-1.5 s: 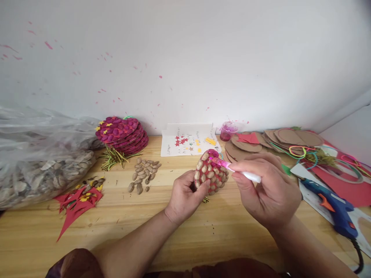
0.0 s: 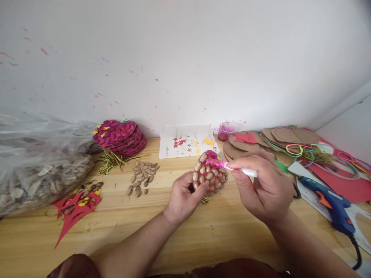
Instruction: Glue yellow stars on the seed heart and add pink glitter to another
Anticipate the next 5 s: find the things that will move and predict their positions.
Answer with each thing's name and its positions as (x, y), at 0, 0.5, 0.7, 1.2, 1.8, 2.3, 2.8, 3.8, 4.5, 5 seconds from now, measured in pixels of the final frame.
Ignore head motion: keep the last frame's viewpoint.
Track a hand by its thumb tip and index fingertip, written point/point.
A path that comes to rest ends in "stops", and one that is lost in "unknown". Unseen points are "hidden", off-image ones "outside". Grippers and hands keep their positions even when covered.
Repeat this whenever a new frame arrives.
white brush with pink tip: (233, 167) (237, 167) (234, 167) (240, 162) (238, 164) (237, 163) (236, 163) (236, 164) (236, 161) (230, 161)
left hand: (207, 181)/(205, 188) (208, 182)/(205, 187) (209, 182)/(203, 188) (210, 181)/(202, 189) (209, 181)/(202, 189) (209, 180)/(201, 189) (209, 181)/(203, 189) (209, 179)/(202, 187) (207, 178)/(197, 186) (205, 176)/(197, 184)
right hand: (233, 169)/(231, 167) (236, 168)/(233, 166) (235, 169)/(232, 165) (240, 164)/(237, 161) (237, 165)/(234, 162) (236, 166)/(234, 163) (236, 164)/(234, 161) (236, 166)/(234, 163) (237, 162)/(234, 160) (230, 164)/(226, 161)

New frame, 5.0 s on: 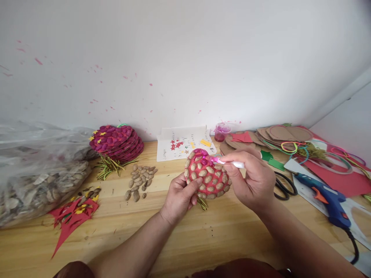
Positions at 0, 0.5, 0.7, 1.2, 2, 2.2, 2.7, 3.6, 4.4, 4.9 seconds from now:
white brush with pink tip: (225, 161) (226, 160) (227, 162) (226, 160) (230, 159) (227, 161) (229, 158) (224, 163) (217, 168) (214, 170)
right hand: (225, 164)/(221, 161) (227, 163)/(224, 160) (226, 165)/(223, 161) (227, 162)/(224, 159) (230, 160)/(226, 158) (229, 161)/(225, 160) (230, 160)/(225, 159) (225, 164)/(221, 162) (218, 170)/(213, 170) (215, 172)/(211, 172)

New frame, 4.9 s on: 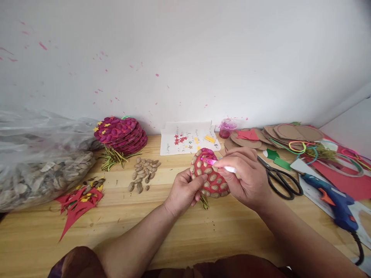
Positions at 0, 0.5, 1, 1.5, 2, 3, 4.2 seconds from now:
white brush with pink tip: (220, 165) (218, 168) (218, 167) (224, 161) (222, 163) (223, 161) (225, 159)
right hand: (221, 167)/(217, 167) (217, 172)/(214, 171) (218, 170)/(214, 169) (225, 163)/(223, 162) (223, 164)/(220, 165) (224, 162)/(220, 163) (226, 159)/(222, 159)

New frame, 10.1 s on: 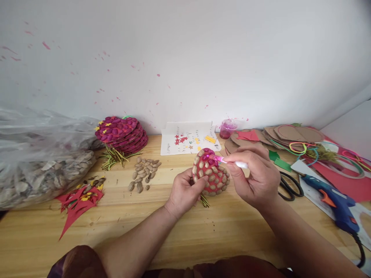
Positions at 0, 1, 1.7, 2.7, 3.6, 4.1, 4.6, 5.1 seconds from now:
white brush with pink tip: (228, 161) (230, 160) (237, 157) (257, 130) (228, 124) (233, 120) (232, 120) (240, 118)
left hand: (211, 175)/(202, 184) (212, 176)/(201, 184) (213, 176)/(203, 184) (207, 170)/(198, 176) (208, 170)/(201, 176) (208, 169)/(200, 175) (208, 170)/(201, 177) (209, 172)/(202, 178)
right hand: (228, 162)/(226, 162) (231, 161)/(229, 161) (238, 159)/(235, 158) (267, 125)/(259, 127) (227, 120)/(229, 126) (232, 116)/(233, 120) (231, 117)/(232, 121) (242, 112)/(241, 117)

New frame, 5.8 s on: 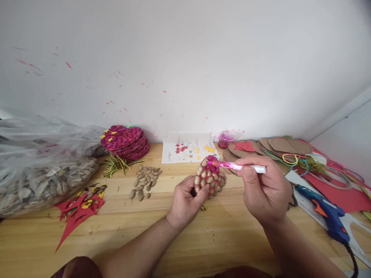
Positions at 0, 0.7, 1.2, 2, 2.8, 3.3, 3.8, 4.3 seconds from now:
white brush with pink tip: (238, 166) (245, 173) (241, 176) (236, 178) (242, 175) (238, 175) stops
right hand: (243, 167)/(238, 163) (247, 177)/(246, 170) (241, 179)/(239, 174) (238, 183)/(234, 181) (242, 179)/(239, 174) (242, 180)/(238, 175) stops

